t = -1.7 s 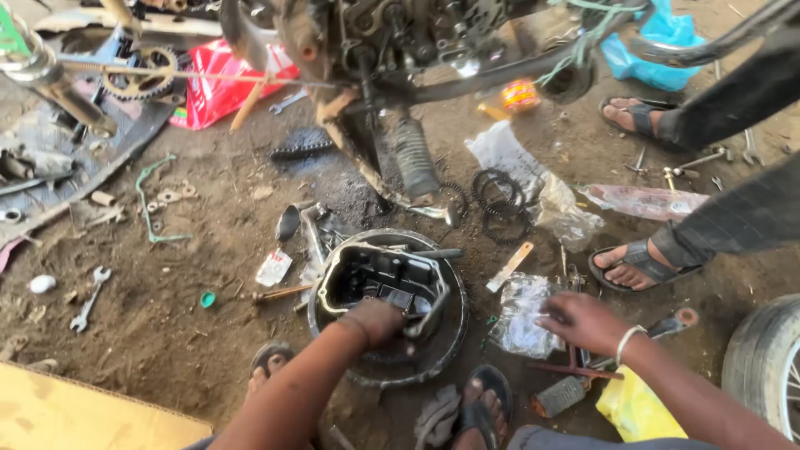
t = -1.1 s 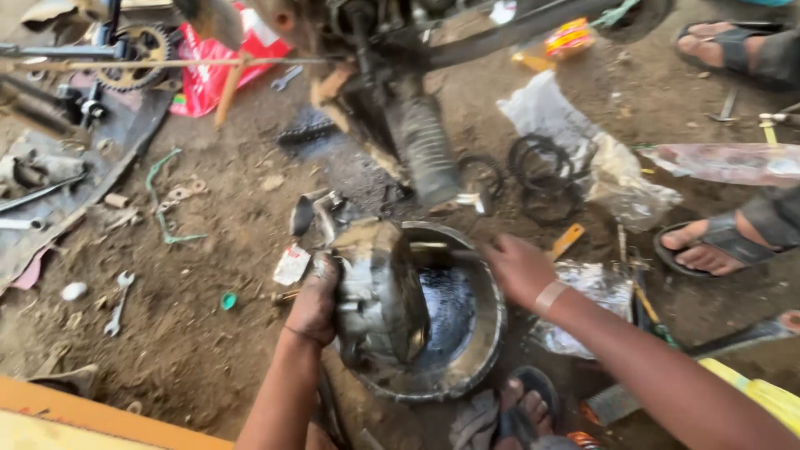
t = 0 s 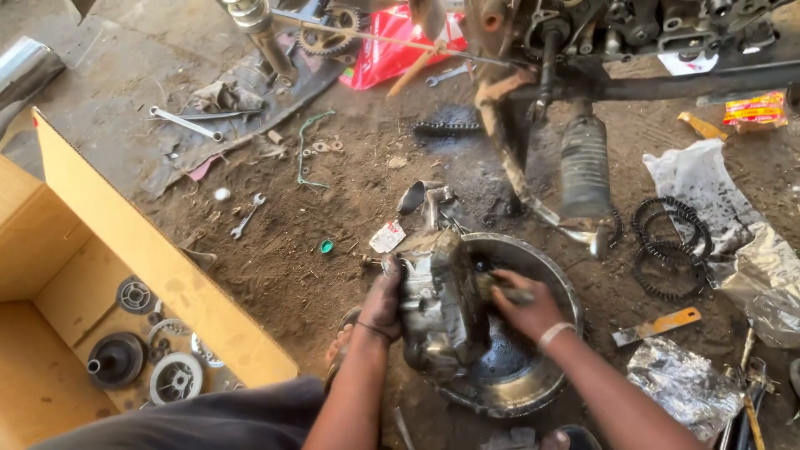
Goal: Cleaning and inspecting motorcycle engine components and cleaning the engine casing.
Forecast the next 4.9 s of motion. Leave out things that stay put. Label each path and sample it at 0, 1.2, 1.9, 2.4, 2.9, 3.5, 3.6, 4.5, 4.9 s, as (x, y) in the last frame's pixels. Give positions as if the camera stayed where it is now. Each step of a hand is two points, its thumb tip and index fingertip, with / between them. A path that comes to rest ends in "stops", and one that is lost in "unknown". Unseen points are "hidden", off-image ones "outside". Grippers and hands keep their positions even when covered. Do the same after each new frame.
metal engine cover: (441, 304) (475, 295) (486, 296) (476, 285) (485, 286) (484, 283) (480, 267) (478, 270) (487, 282)
paintbrush with dark handle: (502, 291) (469, 285) (541, 244) (478, 280) (521, 269) (512, 259) (468, 283) (498, 274) (534, 267)
left hand: (391, 256)/(424, 260) (433, 251)/(470, 253) (440, 241)/(471, 238) (437, 241)/(467, 236) (453, 253)/(476, 247) (457, 253)/(473, 244) (452, 251)/(476, 261) (466, 286)/(488, 280) (470, 293)/(478, 285)
right hand: (495, 293)/(493, 276) (483, 298)/(476, 276) (529, 260)/(525, 234) (494, 303)/(489, 281) (530, 270)/(525, 258) (512, 272)/(506, 248) (492, 287)/(482, 268) (503, 281)/(500, 254) (527, 301)/(521, 271)

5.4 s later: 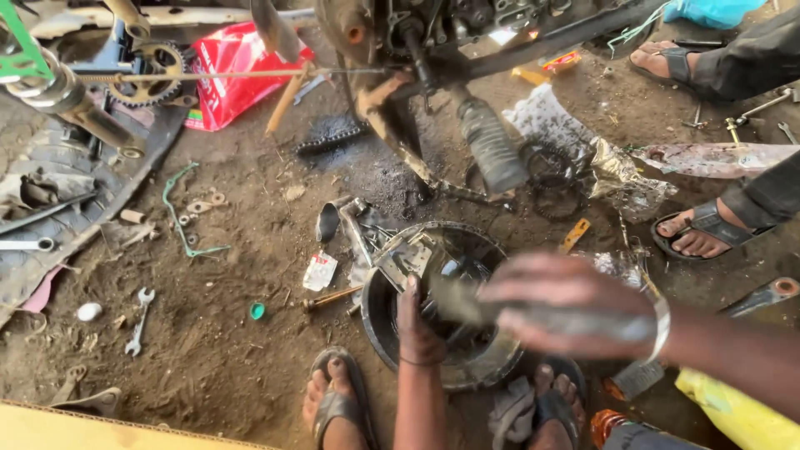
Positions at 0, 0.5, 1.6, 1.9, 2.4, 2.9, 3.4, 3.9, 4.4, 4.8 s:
metal engine cover: (428, 278) (433, 275) (455, 291) (453, 294) (440, 294) (433, 269) (421, 265) (392, 298) (409, 327) (404, 341)
paintbrush with dark handle: (531, 315) (505, 292) (501, 253) (501, 267) (515, 232) (555, 276) (486, 305) (460, 258) (452, 254) (438, 266)
left hand: (411, 292)/(437, 279) (396, 294)/(446, 291) (442, 300)/(468, 288) (442, 315)/(469, 286) (463, 321)/(464, 284) (449, 281)/(448, 264) (413, 253)/(404, 273) (365, 295)/(359, 313) (383, 321)/(387, 329) (384, 342)/(375, 355)
right hand: (507, 302)/(490, 285) (477, 307)/(470, 289) (471, 241)/(465, 230) (482, 252)/(478, 242) (492, 246)/(484, 222) (531, 285)/(524, 264) (488, 330)/(472, 310) (450, 263)/(442, 252) (446, 255)/(439, 247) (435, 265)/(429, 258)

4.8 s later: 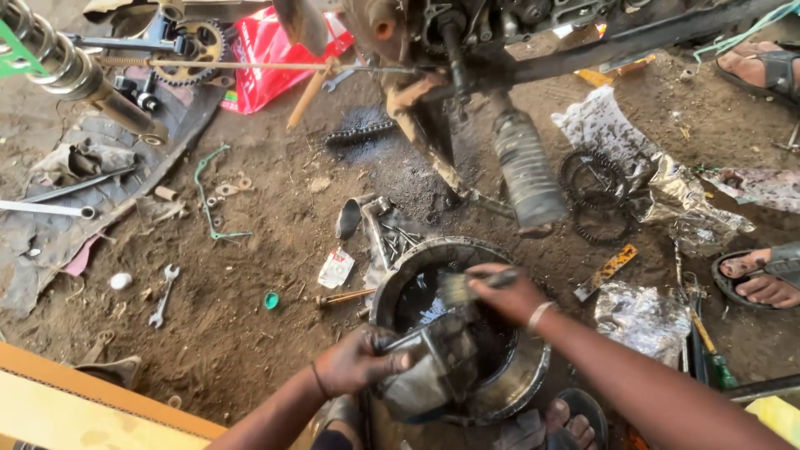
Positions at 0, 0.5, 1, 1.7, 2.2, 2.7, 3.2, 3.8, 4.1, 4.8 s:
metal engine cover: (429, 366) (436, 352) (435, 341) (423, 322) (422, 316) (416, 304) (406, 301) (406, 322) (396, 365) (421, 333)
paintbrush with dark handle: (478, 284) (546, 318) (566, 329) (547, 324) (570, 319) (567, 365) (531, 326) (531, 287) (472, 284) (589, 328)
left hand: (406, 366)/(397, 374) (428, 347)/(427, 348) (427, 329)/(413, 340) (409, 307)/(399, 327) (402, 294)/(405, 303) (391, 277)/(395, 294) (399, 262)/(380, 281) (366, 286)/(359, 306) (353, 340)/(348, 345) (400, 275)/(390, 315)
right hand: (474, 283)/(469, 273) (536, 316)/(522, 300) (555, 329)/(532, 305) (543, 321)/(526, 303) (559, 320)/(552, 299) (556, 365)/(542, 343) (519, 324)/(505, 306) (523, 285)/(518, 269) (468, 283)/(463, 268) (568, 320)/(545, 293)

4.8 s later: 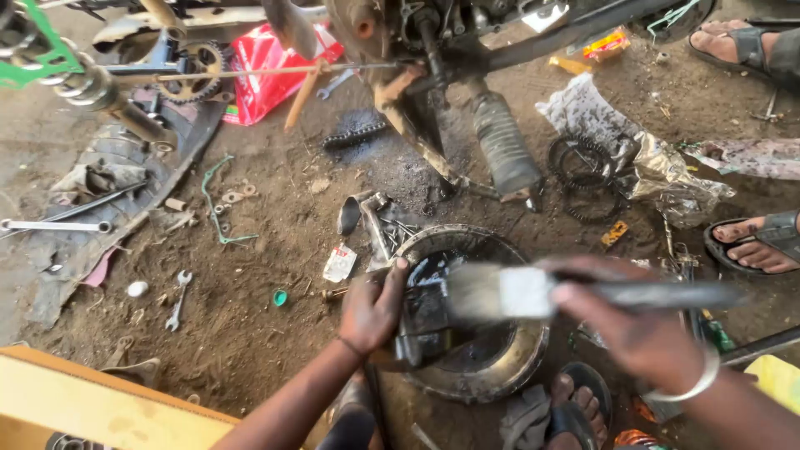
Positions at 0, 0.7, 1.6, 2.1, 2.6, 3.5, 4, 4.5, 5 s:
metal engine cover: (425, 319) (425, 316) (424, 305) (426, 303) (402, 298) (375, 286) (379, 310) (412, 304) (410, 305)
paintbrush with dark handle: (575, 295) (559, 289) (527, 292) (555, 280) (514, 306) (542, 277) (474, 273) (605, 286) (523, 302)
left hand: (400, 265)/(395, 304) (402, 262)/(396, 306) (388, 255)/(381, 293) (372, 255)/(375, 277) (352, 247)/(356, 266) (304, 245)/(317, 264) (298, 277)/(319, 283) (344, 260)/(367, 263) (346, 270)/(358, 277)
right hand: (553, 288)/(532, 267) (536, 282)/(526, 268) (513, 281)/(502, 263) (533, 282)/(523, 278) (501, 316)/(493, 296) (529, 273)/(527, 260) (464, 271)/(461, 260) (586, 290)/(581, 270) (514, 304)/(509, 286)

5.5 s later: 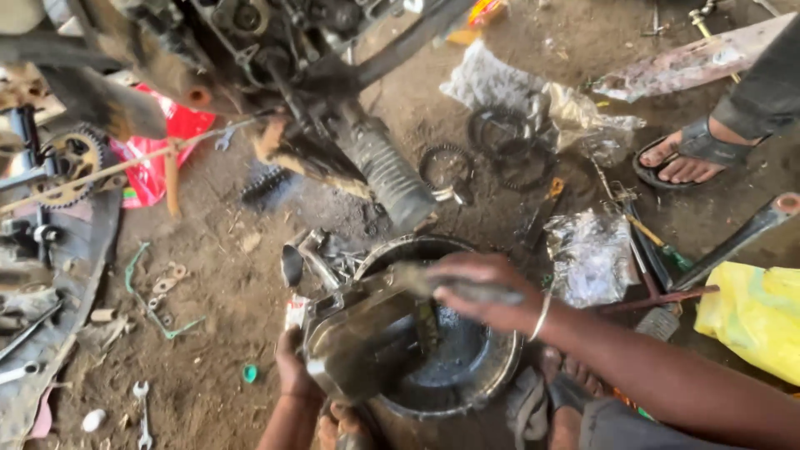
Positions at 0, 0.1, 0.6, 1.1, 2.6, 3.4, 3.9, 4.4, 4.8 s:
metal engine cover: (365, 337) (365, 333) (365, 338) (366, 342) (366, 339) (362, 339) (370, 338) (371, 351) (386, 354)
paintbrush with dark handle: (456, 286) (444, 296) (480, 277) (476, 304) (461, 317) (478, 323) (486, 315) (491, 308) (508, 314)
left hand: (292, 327)/(318, 320) (289, 327)/(307, 322) (287, 330)/(310, 321) (289, 323)/(311, 315) (286, 323)/(311, 316) (281, 326)/(306, 317) (292, 323)/(309, 318) (296, 339)/(310, 331) (383, 327)/(356, 335)
right hand: (444, 290)/(434, 270) (440, 308)/(427, 294) (469, 293)/(456, 280) (472, 313)/(459, 299) (456, 330)/(443, 313) (463, 334)/(446, 315) (476, 313)/(463, 291) (473, 311)/(466, 296) (493, 324)/(479, 306)

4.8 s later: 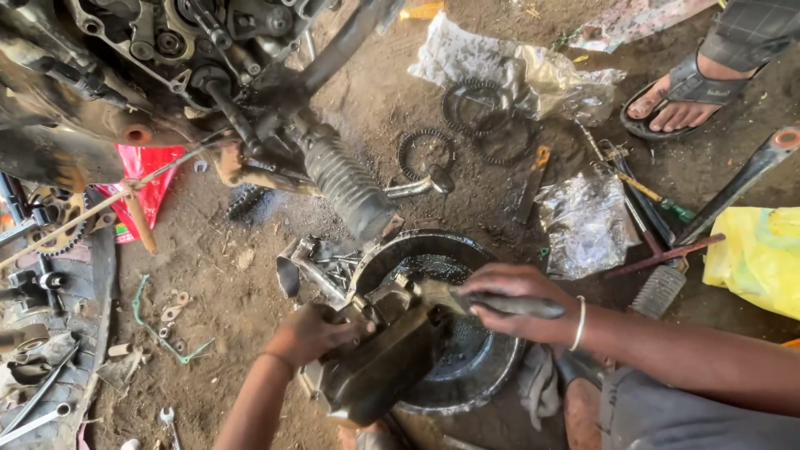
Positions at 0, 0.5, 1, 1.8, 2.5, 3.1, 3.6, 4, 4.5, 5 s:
metal engine cover: (375, 352) (368, 354) (289, 390) (363, 337) (355, 348) (351, 370) (350, 340) (361, 338) (368, 358) (374, 329)
paintbrush with dark handle: (488, 301) (498, 256) (396, 291) (477, 316) (471, 260) (485, 260) (485, 290) (490, 264) (470, 244) (505, 223)
left hand: (367, 328)/(345, 337) (360, 386)/(327, 352) outside/(239, 403) (378, 376)/(335, 331) (353, 368)/(313, 350) (332, 407)/(311, 362) (334, 383)/(301, 342) (348, 381)/(321, 364) (352, 399)/(330, 363) (365, 369)/(349, 346)
right hand: (474, 313)/(458, 297) (482, 266)/(472, 250) (387, 301)/(380, 294) (464, 335)/(435, 294) (446, 280)/(432, 264) (462, 270)/(448, 250) (462, 314)/(439, 290) (462, 276)/(445, 259) (450, 257)/(440, 250) (478, 232)/(465, 216)

